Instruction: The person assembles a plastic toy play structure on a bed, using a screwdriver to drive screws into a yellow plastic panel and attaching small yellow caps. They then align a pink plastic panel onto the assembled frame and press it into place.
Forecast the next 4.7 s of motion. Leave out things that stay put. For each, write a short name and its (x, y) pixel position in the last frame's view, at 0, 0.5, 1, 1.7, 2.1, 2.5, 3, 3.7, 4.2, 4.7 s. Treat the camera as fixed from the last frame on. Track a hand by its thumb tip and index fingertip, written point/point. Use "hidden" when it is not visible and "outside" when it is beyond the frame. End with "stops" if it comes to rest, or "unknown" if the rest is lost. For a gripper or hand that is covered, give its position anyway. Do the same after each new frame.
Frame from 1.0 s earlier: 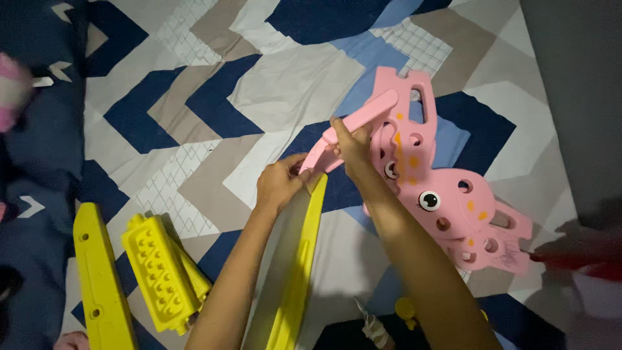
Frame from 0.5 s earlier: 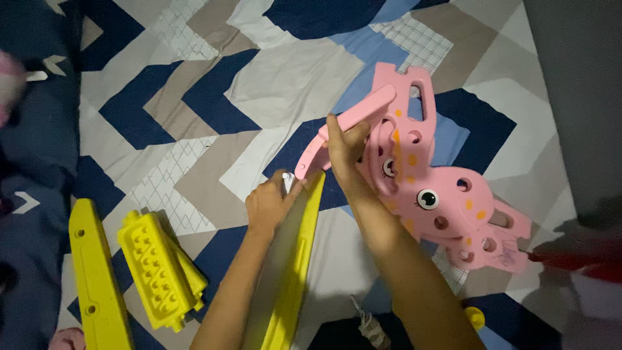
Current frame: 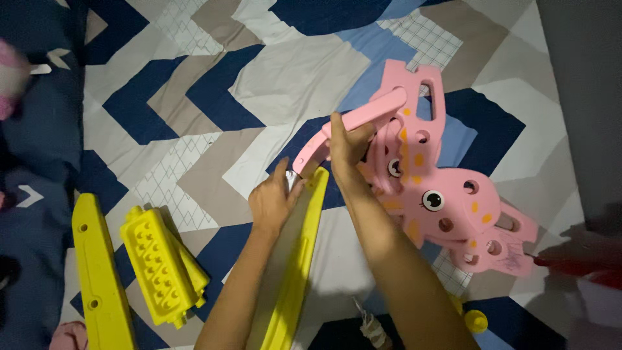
curved pink plastic panel: (348, 125) (347, 122) (354, 130) (352, 131) (346, 125) (343, 131) (344, 133) (342, 149) (332, 147) (318, 140)
white slide panel with yellow side rail: (287, 262) (289, 262) (287, 265) (288, 271) (292, 267) (289, 267) (288, 275) (280, 304) (258, 296) (266, 293)
left hand: (301, 181)/(286, 161) (299, 181)/(289, 155) (295, 192)/(283, 177) (306, 192)/(285, 179) (307, 179)/(293, 177) (298, 181)/(285, 174) (292, 213)/(283, 183) (291, 223)/(279, 204) (257, 224)/(238, 203) (269, 220)/(254, 200)
right hand: (333, 114)/(344, 122) (330, 111)/(343, 110) (345, 120)/(347, 125) (340, 120)/(369, 124) (328, 134)/(350, 107) (324, 143)/(327, 131) (338, 144)/(344, 117) (334, 160)/(342, 134) (323, 161)/(329, 129) (311, 151)/(314, 121)

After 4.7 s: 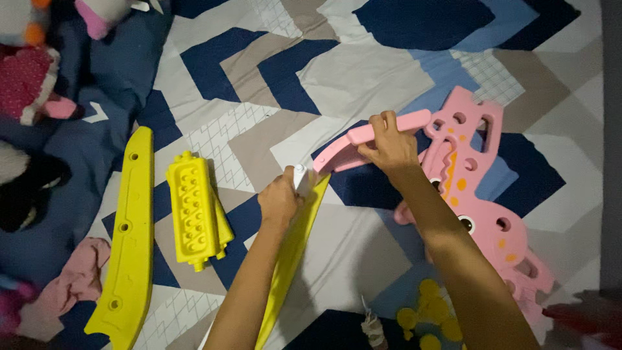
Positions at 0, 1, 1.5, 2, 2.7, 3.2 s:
left hand: (299, 199)/(291, 177) (314, 186)/(300, 160) (309, 179)/(308, 156) (310, 179)/(310, 157) stops
right hand: (360, 147)/(371, 121) (350, 142)/(360, 120) (350, 153)/(358, 120) (343, 156)/(348, 126) (339, 156)/(346, 126) (326, 155)/(340, 136)

